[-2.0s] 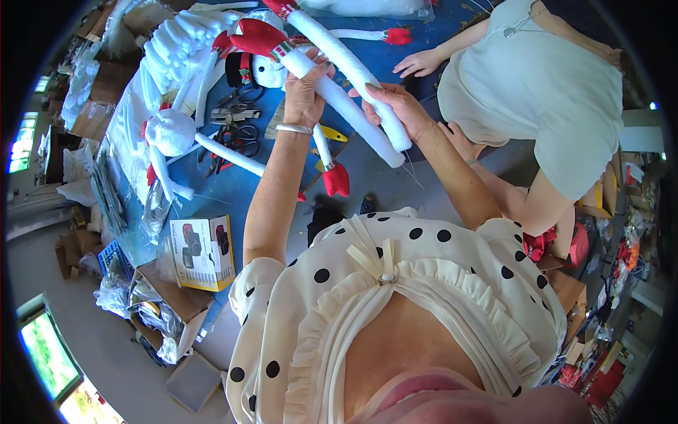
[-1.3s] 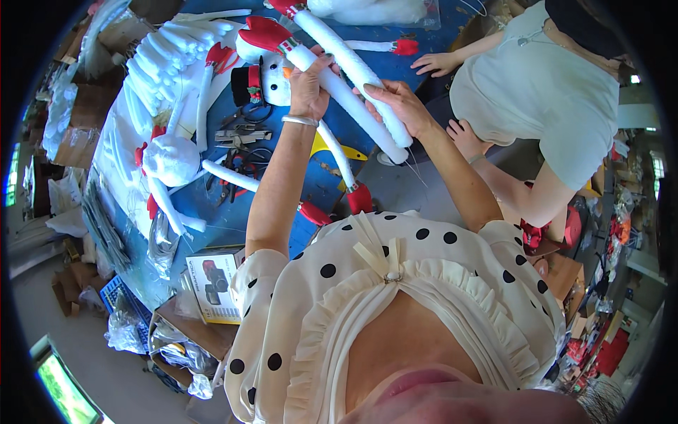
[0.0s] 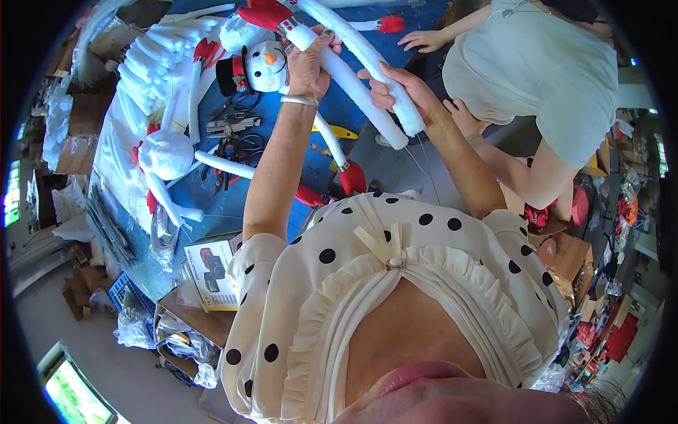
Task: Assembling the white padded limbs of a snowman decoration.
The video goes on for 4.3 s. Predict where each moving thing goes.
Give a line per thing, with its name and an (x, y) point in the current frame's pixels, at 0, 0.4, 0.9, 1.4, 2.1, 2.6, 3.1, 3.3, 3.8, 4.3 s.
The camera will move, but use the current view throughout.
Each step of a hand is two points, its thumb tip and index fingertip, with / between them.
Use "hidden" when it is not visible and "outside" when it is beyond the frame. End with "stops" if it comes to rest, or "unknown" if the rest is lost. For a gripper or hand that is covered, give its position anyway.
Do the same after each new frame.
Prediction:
white padded limb with red mitten: (335, 67) (336, 71) (334, 76) (327, 30) (329, 34) (311, 49) (273, 66) (286, 71) (290, 50) (328, 66)
white padded limb with red mitten: (360, 48) (360, 52) (360, 18) outside outside outside outside outside outside hidden
left hand: (328, 35)/(323, 29) (327, 37)/(323, 33) (316, 35)/(311, 31) outside outside (281, 0)/outside (239, 33)/(252, 14) (236, 35)/(258, 7) (297, 58)/(301, 48) (322, 75)/(321, 65)
right hand: (384, 65)/(359, 77) (385, 68)/(358, 79) (365, 37)/(362, 43) (343, 9)/outside (335, 3)/outside outside (337, 23)/(342, 6) (308, 88)/(304, 79) (335, 90)/(342, 64) (359, 108)/(362, 102)

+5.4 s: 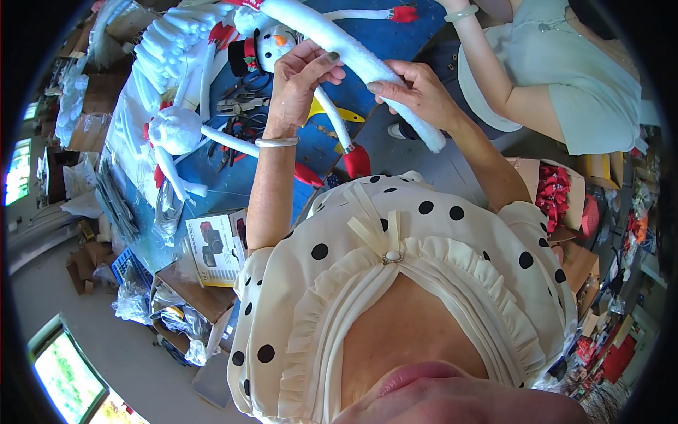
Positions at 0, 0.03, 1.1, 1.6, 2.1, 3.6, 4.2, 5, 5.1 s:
white padded limb with red mitten: (343, 48) (343, 47) (342, 54) (339, 54) (340, 56) (315, 47) (319, 46) (382, 39) (398, 37)
left hand: (330, 54)/(336, 52) (332, 54)/(336, 52) (333, 52)/(335, 40) (318, 46)/(324, 38) (287, 35)/(302, 36) (350, 73)/(345, 64) (370, 82)/(360, 61) (432, 94)/(417, 61) (445, 96)/(434, 68)
right hand: (370, 90)/(371, 85) (371, 90)/(372, 86) (374, 99)/(373, 97) (374, 100)/(373, 99) (378, 101)/(376, 96) (388, 88)/(378, 94) (387, 84)/(378, 86) (442, 97)/(432, 98) (457, 98)/(443, 99)

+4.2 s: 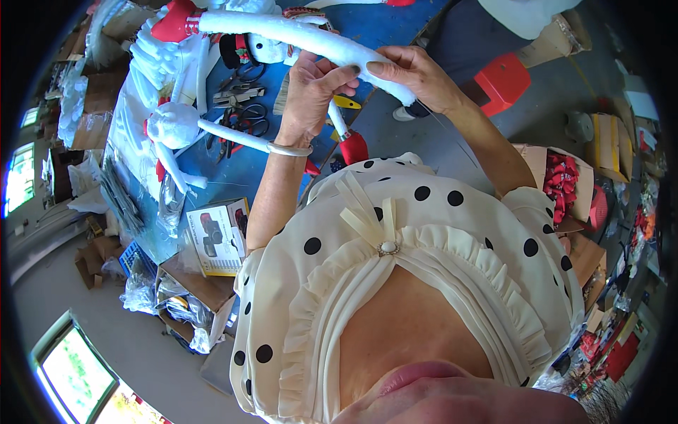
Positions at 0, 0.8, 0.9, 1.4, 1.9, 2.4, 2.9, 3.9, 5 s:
white padded limb with red mitten: (299, 35) (366, 24) (383, 20) (384, 5) outside outside outside outside outside
left hand: (353, 68)/(344, 47) (422, 78)/(407, 44) (436, 79)/(425, 51) (439, 52)/(435, 30) (414, 8)/outside outside outside outside outside
right hand: (371, 69)/(365, 72) (433, 81)/(424, 82) (450, 82)/(437, 83) (454, 58)/(433, 62) (423, 9)/(409, 19) outside outside outside outside

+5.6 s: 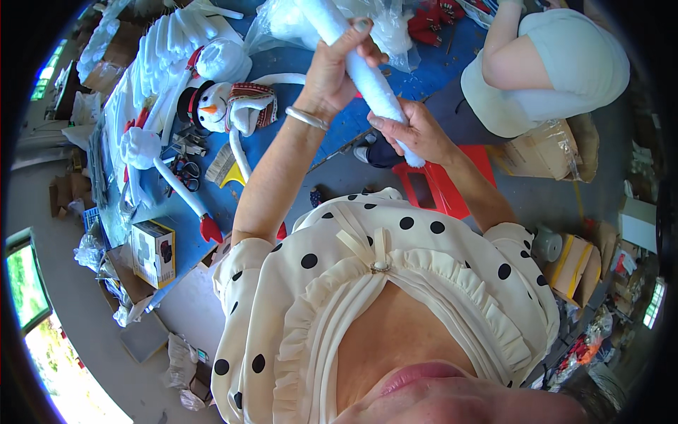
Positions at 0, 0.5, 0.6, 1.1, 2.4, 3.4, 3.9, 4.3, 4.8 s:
white padded limb with red mitten: (345, 45) (339, 36) (337, 37) (347, 50) (318, 61) (283, 67) (280, 55) (421, 19) (361, 32)
left hand: (360, 25)/(369, 27) (368, 34)/(376, 37) (364, 29)/(371, 32) (354, 69)/(369, 47) (371, 116)/(378, 83) (363, 120)/(368, 104) (275, 40)/(286, 30) (339, 37)/(352, 36) (402, 51)/(408, 48)
right hand: (373, 122)/(377, 126) (375, 121)/(379, 128) (375, 124)/(379, 130) (374, 119)/(373, 122) (388, 145)/(385, 140) (359, 138)/(363, 124) (363, 135)/(363, 127) (457, 114)/(455, 114) (412, 122)/(404, 123)

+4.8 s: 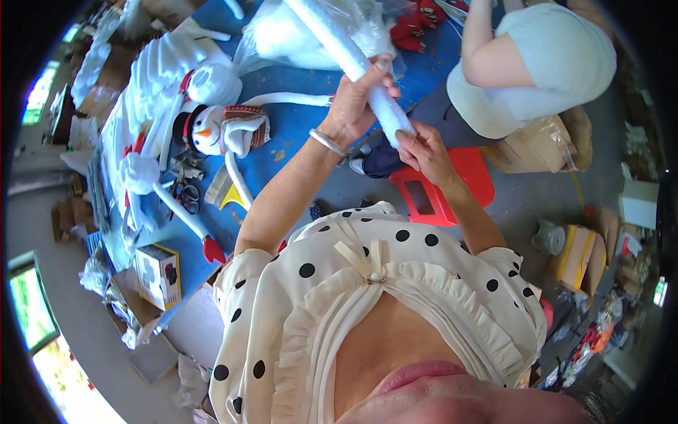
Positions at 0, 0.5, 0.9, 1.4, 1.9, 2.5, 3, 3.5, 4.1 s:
white padded limb with red mitten: (341, 49) (301, 81) (301, 70) (284, 80) (284, 83) (278, 73) (212, 138) (227, 131) (234, 118)
left hand: (382, 64)/(388, 60) (230, 15)/(238, 27) (265, 40)/(287, 29) (297, 56)/(301, 54) (224, 39)/(237, 40) (285, 124)/(279, 105) (253, 122)/(257, 106) (181, 137)/(181, 122) (256, 124)/(262, 103)
right hand: (399, 134)/(391, 135) (385, 160)/(376, 156) (378, 148)/(376, 134) (366, 146)/(369, 132) (375, 151)/(376, 136) (361, 119)/(363, 104) (311, 132)/(304, 115) (335, 131)/(318, 112) (327, 152)/(325, 116)

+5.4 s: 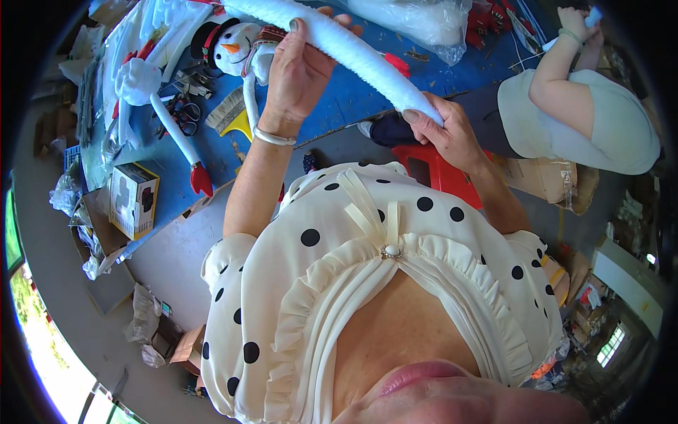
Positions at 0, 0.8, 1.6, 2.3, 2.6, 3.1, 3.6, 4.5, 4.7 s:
white padded limb with red mitten: (337, 42) (349, 47) (343, 49) (371, 24) (383, 27) (382, 33) (373, 48) (370, 50) (362, 47)
left hand: (292, 21)/(326, 10) (265, 12)/(290, 2) (270, 12)/(294, 3) (389, 36)/(400, 26) (415, 50)/(421, 40) (429, 76)/(431, 58) (416, 88)/(427, 91) (415, 86)/(422, 80) (398, 49)/(410, 59)
right hand: (407, 114)/(405, 114) (437, 112)/(416, 133) (442, 122)/(422, 145) (456, 108)/(437, 135) (457, 104)/(436, 126) (447, 100)/(424, 118) (446, 86)/(403, 114) (425, 105)/(412, 117) (418, 109)/(409, 122)

